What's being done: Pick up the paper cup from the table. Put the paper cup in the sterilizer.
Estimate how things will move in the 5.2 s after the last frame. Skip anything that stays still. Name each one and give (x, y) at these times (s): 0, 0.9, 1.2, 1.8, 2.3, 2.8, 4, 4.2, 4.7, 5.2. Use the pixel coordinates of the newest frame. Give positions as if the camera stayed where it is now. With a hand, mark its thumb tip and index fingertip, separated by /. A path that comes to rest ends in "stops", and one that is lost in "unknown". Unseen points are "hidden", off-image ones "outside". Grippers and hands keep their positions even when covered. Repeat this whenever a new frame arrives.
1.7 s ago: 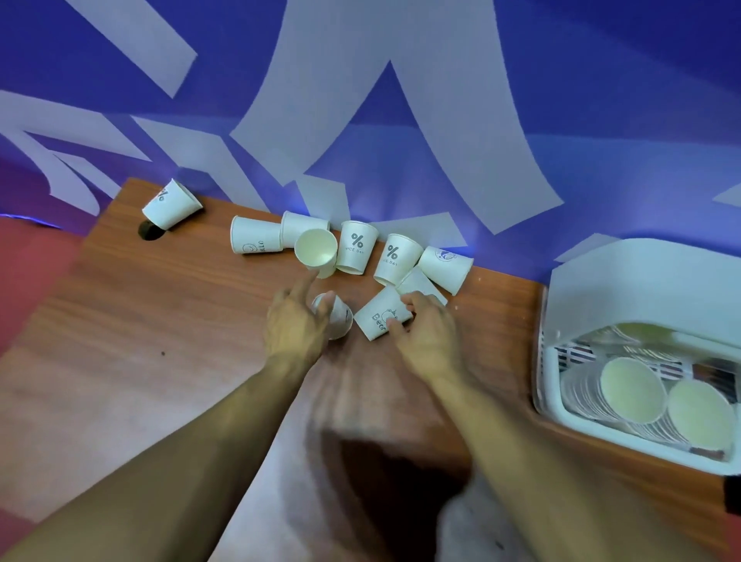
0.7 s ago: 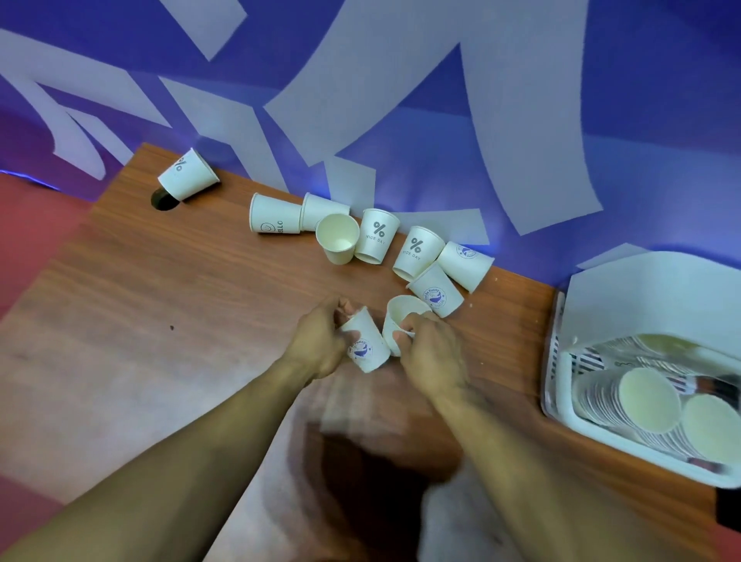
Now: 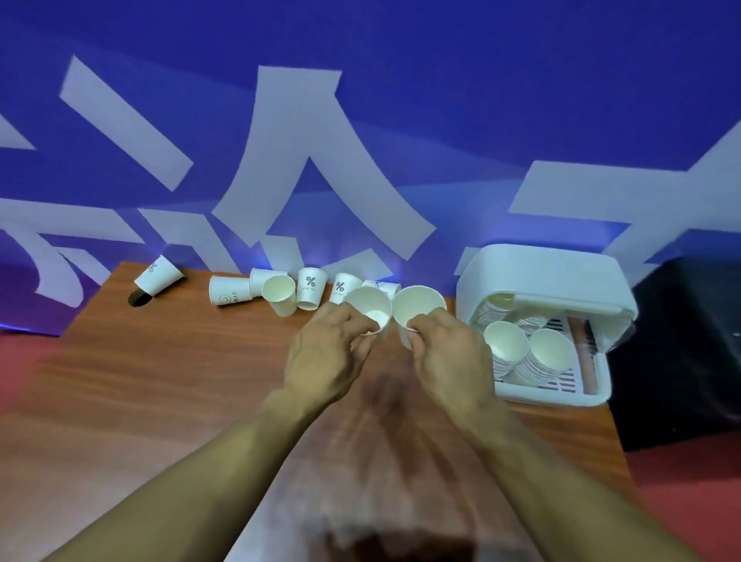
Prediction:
white paper cup with blue logo: (369, 311) (541, 316) (532, 316) (526, 321) (519, 338) (515, 339) hidden hidden hidden hidden
white paper cup with black print: (418, 312) (596, 324) (586, 333) (557, 350) (555, 348) (551, 346) hidden hidden hidden hidden
white paper cup with black print: (279, 294) (279, 294) (279, 294) (279, 294) (279, 294) (279, 294) (279, 294) (279, 294) (289, 299) (292, 327)
left hand: (374, 333)/(376, 329) (540, 335)/(531, 336) (529, 340)/(526, 338) (521, 341)/(519, 341) (514, 352)/(511, 354) (509, 355)/(504, 356) (296, 325)/(291, 312) (293, 311)/(285, 293) (290, 316)/(294, 311) (285, 336)/(280, 331)
right hand: (411, 333)/(412, 330) (586, 344)/(586, 357) (576, 349)/(575, 363) (545, 358)/(544, 370) (540, 353)/(538, 362) (537, 353)/(535, 361) (331, 326)/(334, 308) (334, 320)/(335, 297) (355, 323)/(346, 305) (374, 330)/(368, 324)

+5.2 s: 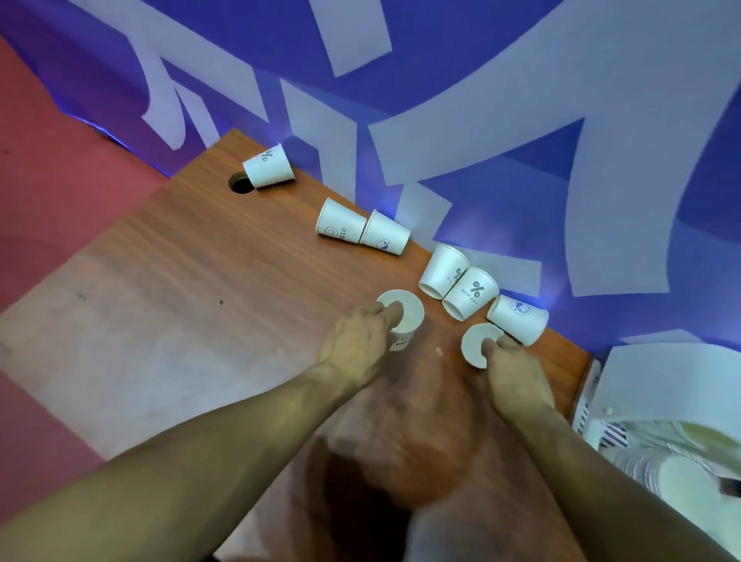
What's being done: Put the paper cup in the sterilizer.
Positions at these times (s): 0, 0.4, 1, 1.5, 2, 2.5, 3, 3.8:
white paper cup with black print: (401, 317) (431, 348) (667, 469) outside outside outside (712, 510) (729, 531)
white paper cup with blue logo: (482, 345) (496, 354) outside outside outside outside outside outside
left hand: (394, 331)/(390, 322) (424, 358)/(418, 370) (721, 537)/(683, 509) outside outside outside/(731, 549) (702, 533)/(677, 532) (710, 543)/(722, 499)
right hand: (495, 370)/(488, 354) (492, 380)/(491, 375) outside outside outside outside/(722, 548) (738, 540)/(718, 541) (737, 551)/(737, 534)

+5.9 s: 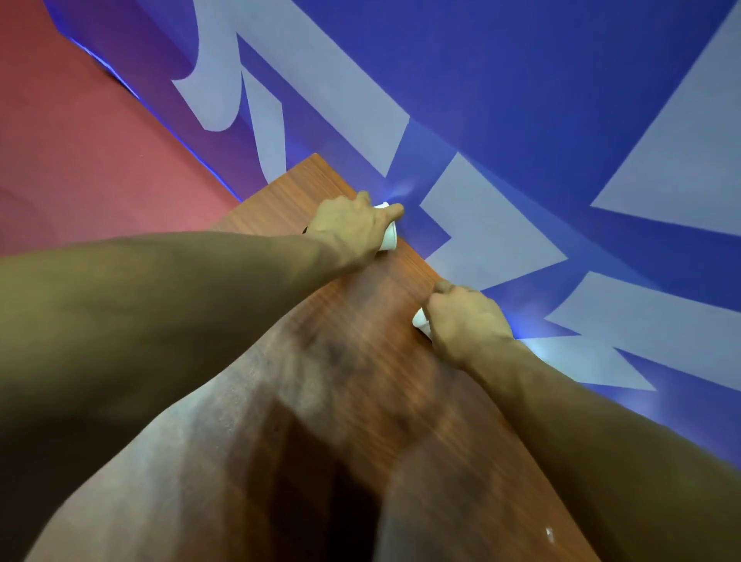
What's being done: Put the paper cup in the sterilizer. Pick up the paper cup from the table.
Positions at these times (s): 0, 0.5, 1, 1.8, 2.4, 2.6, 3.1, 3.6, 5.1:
white paper cup with percent sign: hidden (393, 252) outside hidden outside outside outside outside outside
white paper cup with HELLO print: (425, 321) (469, 283) outside hidden outside outside outside outside outside
right hand: (433, 317)/(426, 318) (474, 291)/(483, 286) outside unknown

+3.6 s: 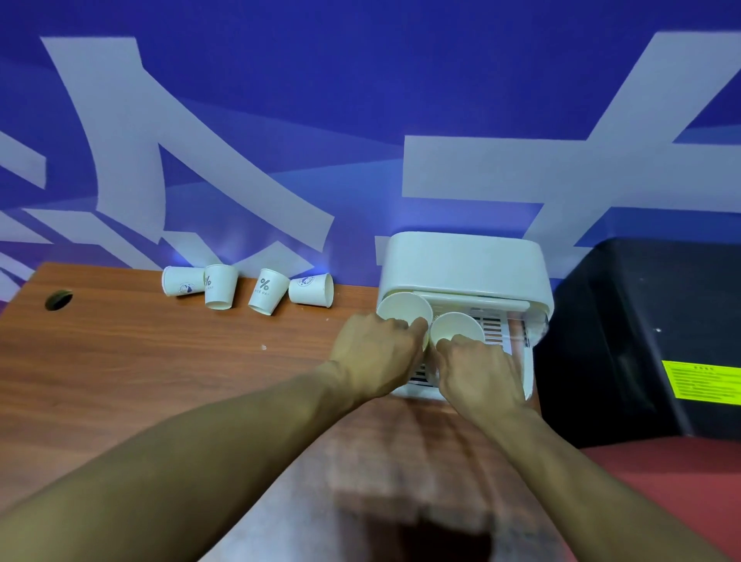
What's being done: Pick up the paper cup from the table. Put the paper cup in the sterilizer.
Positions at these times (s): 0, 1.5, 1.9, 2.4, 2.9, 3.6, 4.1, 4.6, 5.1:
white paper cup with percent sign: (405, 315) (403, 337) (403, 336) hidden hidden hidden hidden hidden hidden
white paper cup with blue logo: (183, 280) (183, 280) (183, 280) (183, 280) (183, 280) (184, 294) (192, 274) (327, 274) (386, 297)
white paper cup with percent sign: (220, 286) (220, 286) (220, 286) (220, 286) (220, 286) (213, 294) (226, 283) (413, 305) (477, 322)
left hand: (404, 350)/(398, 346) (401, 360)/(399, 366) (411, 361)/(412, 341) (248, 318)/(245, 303) (167, 287)/(166, 282) (165, 299)/(157, 300) (173, 282)/(170, 281) (321, 298)/(318, 300) (384, 317)/(379, 320)
right hand: (441, 353)/(445, 360) (433, 350)/(444, 361) (424, 361)/(432, 345) (284, 327)/(287, 310) (224, 291)/(233, 278) (203, 296)/(210, 275) (205, 290)/(212, 281) (395, 328)/(403, 331) (466, 343)/(474, 347)

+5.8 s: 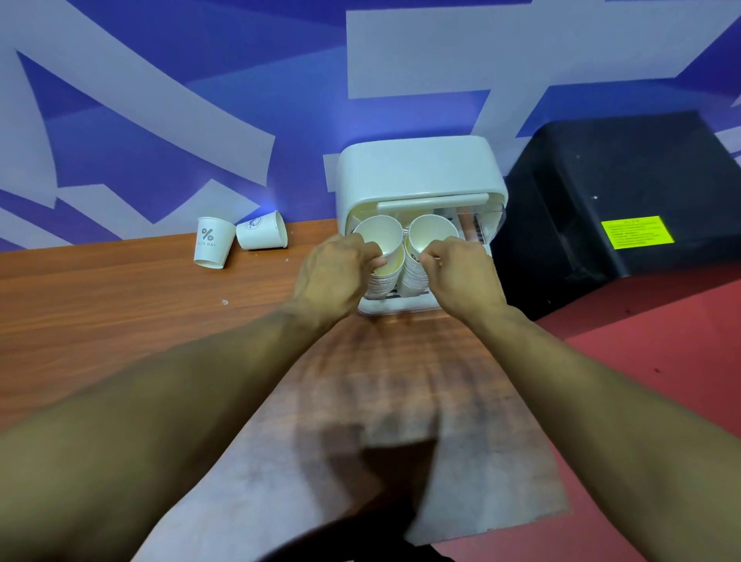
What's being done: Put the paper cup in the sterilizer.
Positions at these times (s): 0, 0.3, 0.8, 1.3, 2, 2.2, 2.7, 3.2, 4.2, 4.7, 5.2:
white paper cup with blue logo: (379, 240) (380, 249) (379, 249) (376, 248) (366, 250) hidden hidden hidden hidden hidden hidden
white paper cup with percent sign: (213, 242) (213, 242) (213, 242) (213, 242) (213, 242) (213, 242) (213, 242) (221, 241) (249, 179) (392, 171) (398, 196)
white paper cup with blue logo: (262, 232) (262, 232) (262, 232) (262, 232) (262, 232) (262, 232) (262, 232) (256, 229) (303, 172) (492, 169) (464, 188)
left hand: (380, 253)/(369, 268) (386, 263)/(375, 273) (384, 265)/(378, 275) (383, 266)/(373, 274) (367, 272)/(359, 233) (311, 251)/(299, 225) (179, 245)/(180, 236) (207, 240)/(201, 217) (230, 175)/(224, 172) (404, 189)/(385, 191) (397, 195)/(384, 201)
right hand: (426, 253)/(427, 267) (420, 254)/(421, 266) (418, 262)/(420, 274) (413, 258)/(427, 282) (376, 239)/(385, 228) (303, 236)/(309, 228) (218, 246)/(228, 233) (235, 245)/(254, 236) (297, 188)/(305, 135) (492, 195)/(485, 155) (480, 199)/(475, 172)

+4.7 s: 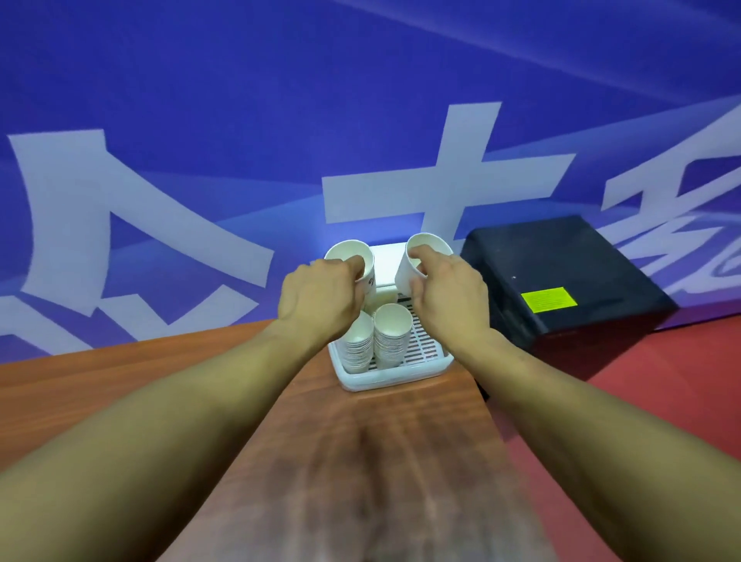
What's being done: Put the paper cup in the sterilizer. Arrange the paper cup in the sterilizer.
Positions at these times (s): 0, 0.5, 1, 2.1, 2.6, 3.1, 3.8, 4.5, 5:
white paper cup with percent sign: (353, 267) (362, 283) (349, 301) (355, 325) hidden hidden hidden hidden hidden
white paper cup with blue logo: (421, 261) (408, 275) (397, 302) (390, 321) hidden hidden hidden hidden hidden
stack of white paper cups: (355, 341) (355, 341) (355, 341) (355, 341) (357, 332) (368, 328) (373, 325) stops
stack of white paper cups: (393, 334) (393, 334) (393, 334) (393, 334) (394, 324) (405, 315) (417, 300) (423, 297) (426, 298)
left hand: (360, 276)/(348, 279) (358, 282)/(350, 286) (355, 307)/(348, 313) (352, 345)/(351, 322) (371, 347)/(344, 322) (384, 340)/(362, 312) (386, 341)/(365, 309) stops
right hand: (418, 276)/(410, 252) (416, 280)/(411, 263) (399, 312)/(388, 304) (385, 331)/(388, 322) (380, 345)/(403, 307) (386, 329)/(410, 301) (395, 303)/(428, 284) (404, 306)/(434, 282) (408, 301)/(433, 281)

